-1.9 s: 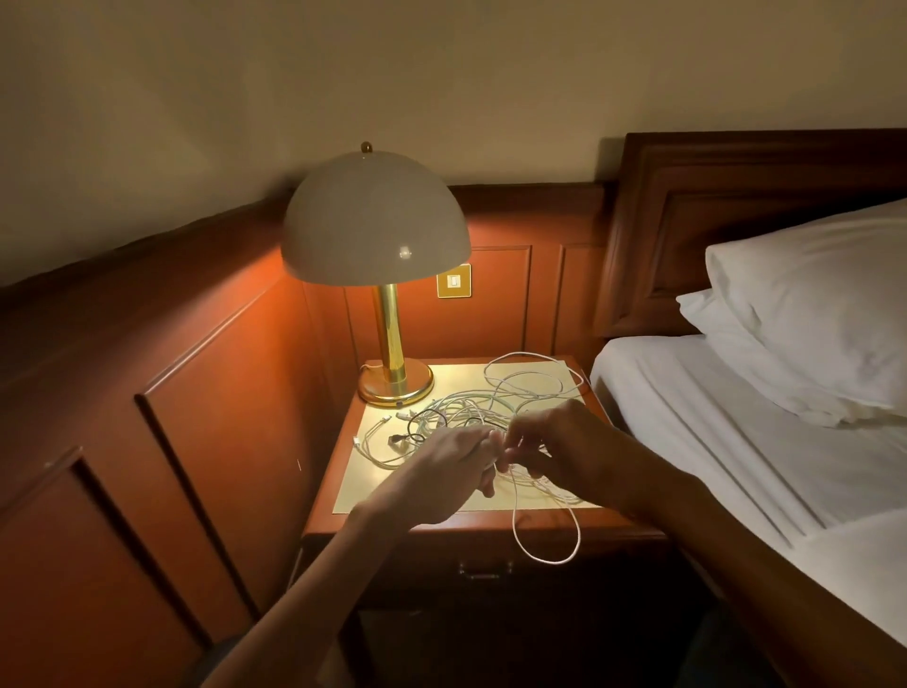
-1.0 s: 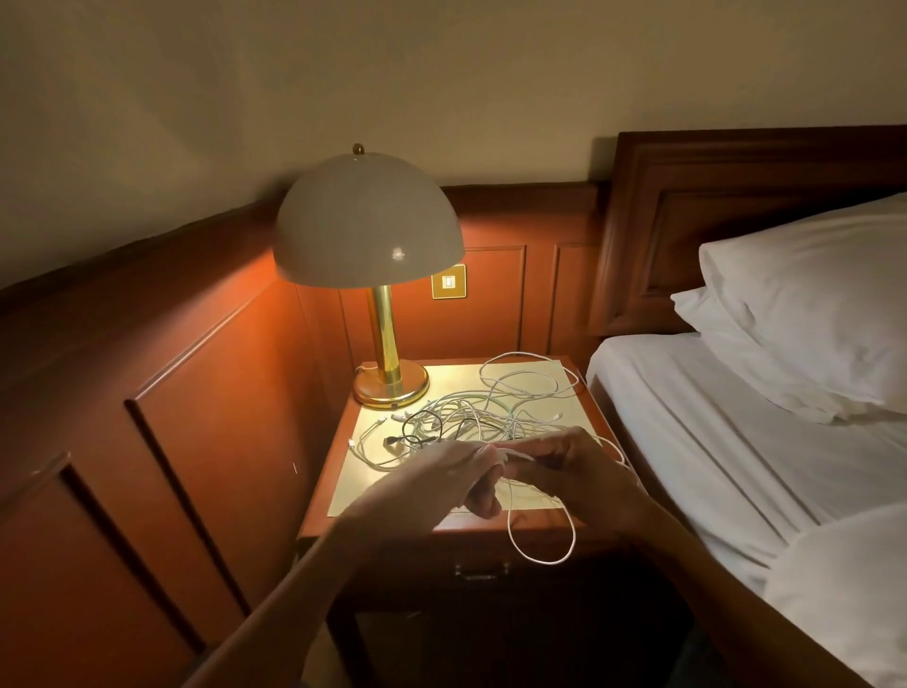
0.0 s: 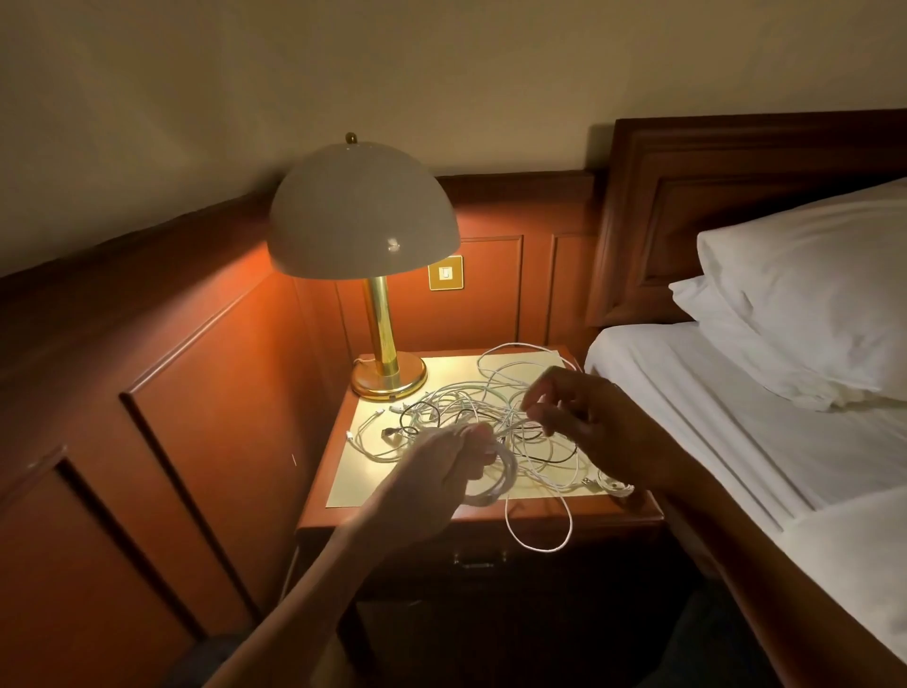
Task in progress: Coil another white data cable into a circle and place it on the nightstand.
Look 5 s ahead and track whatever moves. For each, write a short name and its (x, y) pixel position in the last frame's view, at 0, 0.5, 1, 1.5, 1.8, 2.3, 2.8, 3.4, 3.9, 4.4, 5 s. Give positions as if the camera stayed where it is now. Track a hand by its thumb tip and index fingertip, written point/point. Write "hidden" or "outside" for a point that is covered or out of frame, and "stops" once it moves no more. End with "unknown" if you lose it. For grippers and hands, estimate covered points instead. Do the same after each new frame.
white data cable: (483, 471) (477, 446) (479, 446) (480, 456) (478, 460) (475, 459) (474, 440) (476, 431) (486, 422) stops
left hand: (481, 426)/(487, 458) (474, 391)/(486, 444) (483, 406)/(479, 418) (481, 410)/(479, 439) (480, 416)/(470, 454) (480, 408)/(477, 455) (470, 394)/(479, 433) (467, 386)/(473, 410) (488, 383)/(484, 398) stops
right hand: (526, 405)/(523, 407) (488, 421)/(480, 429) (490, 449)/(471, 448) (483, 447)/(475, 443) (482, 456)/(476, 452) (494, 449)/(482, 437) (497, 436)/(493, 422) (509, 410)/(502, 406) (504, 429)/(500, 408) (495, 415)/(478, 416) (478, 415)/(485, 407)

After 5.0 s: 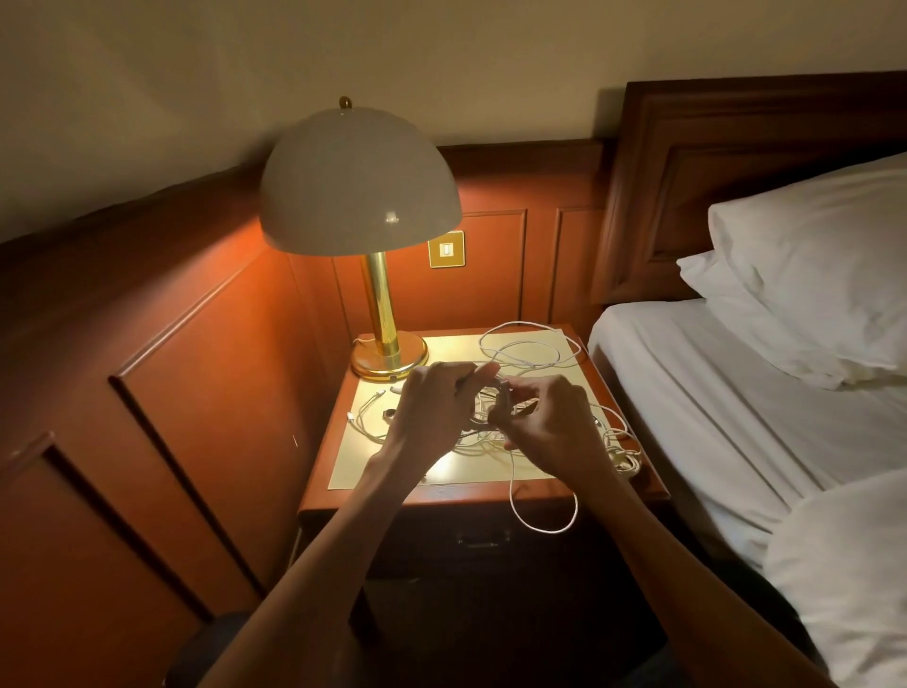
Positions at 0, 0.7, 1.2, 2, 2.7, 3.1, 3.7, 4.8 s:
white data cable: (489, 404) (481, 428) (469, 419) (484, 425) (474, 411) (479, 412) (553, 407) (656, 404)
tangled bunch of cables: (482, 414) (482, 414) (482, 414) (482, 414) (482, 414) (482, 414) (482, 414) (494, 393)
left hand: (491, 367)/(489, 386) (485, 401)/(481, 429) (494, 378)/(488, 410) (494, 391)/(488, 421) (481, 359)/(469, 405) (490, 357)/(487, 399) (549, 360)/(549, 406) (568, 395)/(571, 393)
right hand: (484, 397)/(491, 388) (484, 419)/(493, 416) (484, 395)/(484, 418) (498, 417)/(500, 430) (485, 397)/(474, 423) (492, 398)/(484, 419) (564, 406)/(566, 404) (668, 409)/(663, 411)

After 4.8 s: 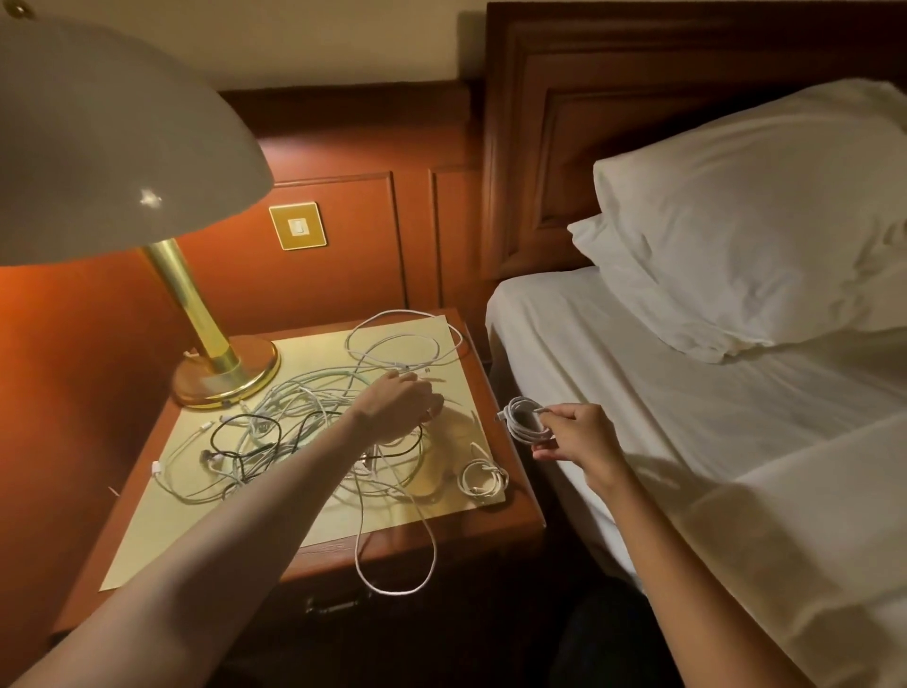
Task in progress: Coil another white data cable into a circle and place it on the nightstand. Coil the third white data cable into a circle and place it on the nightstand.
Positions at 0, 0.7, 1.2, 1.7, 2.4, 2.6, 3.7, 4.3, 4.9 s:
white data cable: (524, 420) (469, 434) stops
white data cable: hidden (377, 391) (362, 356) (304, 272) (248, 128) (260, 122) (326, 147) (303, 314) (101, 205)
tangled bunch of cables: (319, 433) (334, 443) (313, 442) (266, 427) (288, 452) (288, 452) (320, 442) (201, 545) (201, 545)
left hand: (435, 409)/(440, 404) (369, 382)/(370, 372) (349, 345)/(347, 337) (279, 322)/(280, 310) (216, 207)/(242, 228) (217, 153)/(240, 172) (283, 378)/(251, 341) (227, 271)/(271, 305) outside
right hand: (544, 418)/(539, 419) (474, 422)/(482, 418) (375, 353)/(381, 353) (327, 191)/(316, 211) (339, 162)/(319, 170) (335, 238)/(336, 251) (301, 175)/(299, 185) (317, 323)/(332, 330) (306, 151)/(301, 187)

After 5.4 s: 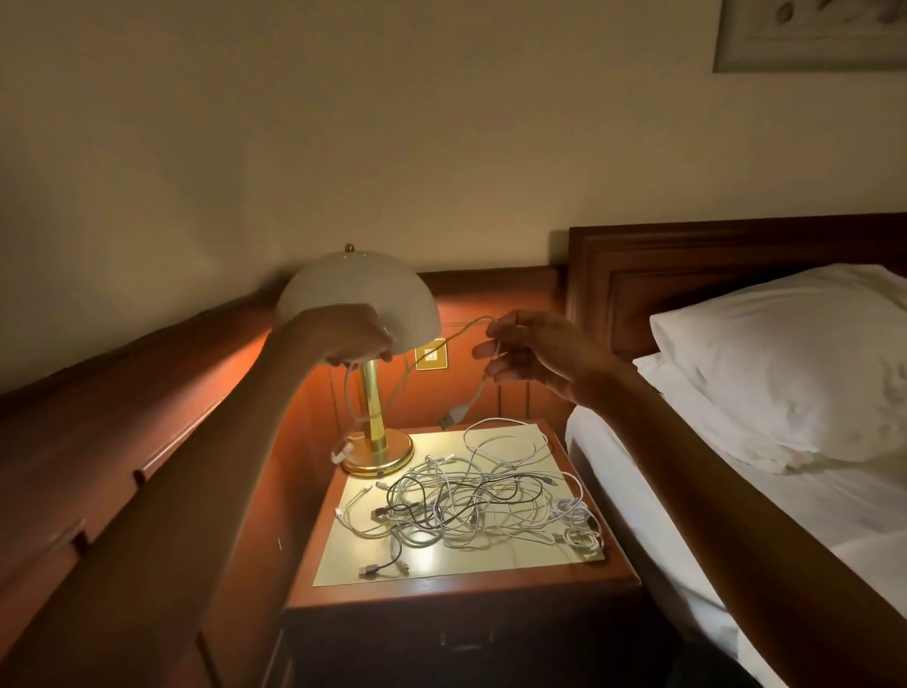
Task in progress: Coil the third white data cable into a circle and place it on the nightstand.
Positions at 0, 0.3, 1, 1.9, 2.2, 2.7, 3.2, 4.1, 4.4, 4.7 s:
white data cable: (418, 357) (428, 392) (477, 434) (426, 447) (443, 444) (422, 449) (439, 451) (423, 443) (437, 472) (448, 461)
left hand: (394, 341)/(384, 361) (397, 323)/(411, 368) (426, 387)/(449, 403) (409, 381)/(424, 372) (435, 436)/(453, 455) (396, 407)/(418, 400) (435, 438)/(446, 478) (410, 411)/(420, 407) (432, 431)/(443, 436) (439, 455)/(445, 489)
right hand: (494, 332)/(488, 338) (450, 326)/(448, 334) (467, 401)/(452, 398) (428, 458)/(422, 471) (450, 425)/(449, 422) (436, 459)/(422, 468) (460, 406)/(460, 413) (441, 461)/(432, 475) (445, 490)/(444, 497) (474, 431)/(471, 433)

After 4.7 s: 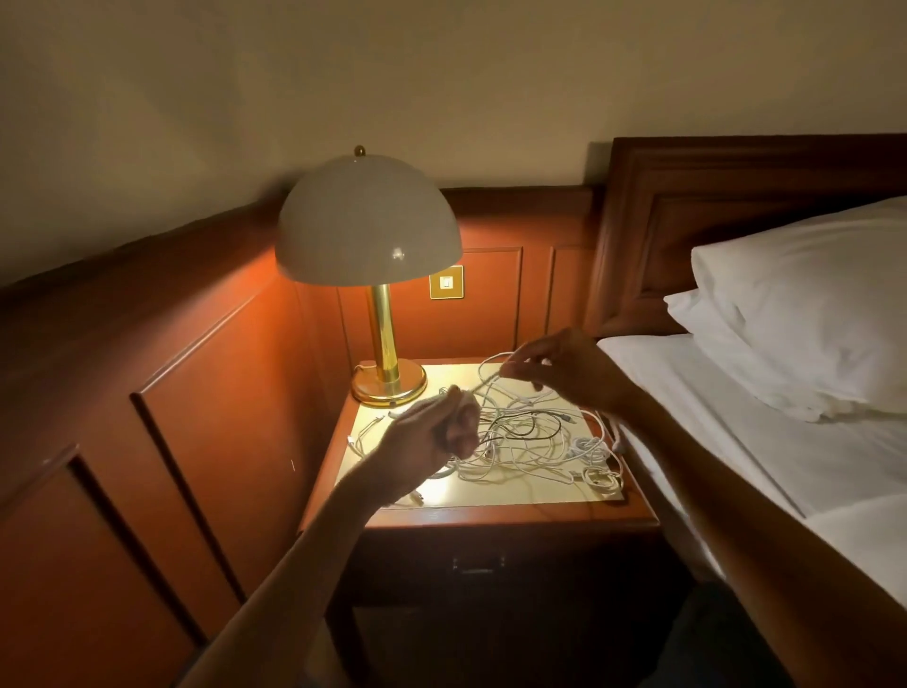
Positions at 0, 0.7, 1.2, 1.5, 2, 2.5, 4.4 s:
white data cable: (475, 397) (493, 431) (465, 430) (468, 430) (492, 416) (497, 429) (488, 408)
left hand: (466, 391)/(471, 428) (488, 417)/(485, 437) (488, 417)/(474, 442) (488, 409)/(477, 433) (488, 389)/(491, 418) (500, 390)/(505, 423) (486, 363)/(490, 381)
right hand: (504, 366)/(500, 368) (496, 433)/(492, 430) (495, 408)/(476, 390) (492, 409)/(482, 419) (505, 393)/(503, 406) (515, 397)/(507, 386) (502, 383)/(501, 367)

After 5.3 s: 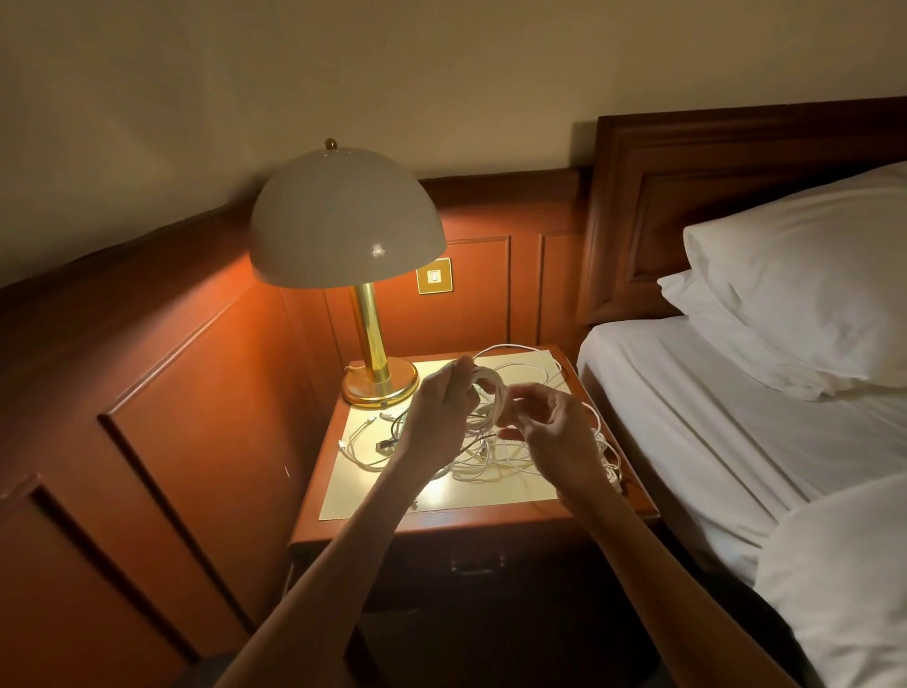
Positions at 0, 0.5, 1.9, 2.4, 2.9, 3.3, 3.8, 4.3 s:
white data cable: (483, 397) (469, 398) (464, 420) (473, 418) (467, 400) (471, 404) (513, 408) (578, 402)
left hand: (469, 358)/(489, 386) (454, 363)/(466, 372) (491, 377)/(465, 419) (481, 385)/(473, 405) (476, 377)/(467, 391) (482, 371)/(471, 394) (520, 368)/(503, 396) (577, 358)/(575, 400)
right hand: (505, 401)/(499, 400) (489, 402)/(468, 406) (468, 423)/(471, 430) (485, 424)/(475, 443) (476, 393)/(471, 426) (485, 404)/(474, 428) (522, 410)/(518, 435) (589, 396)/(584, 394)

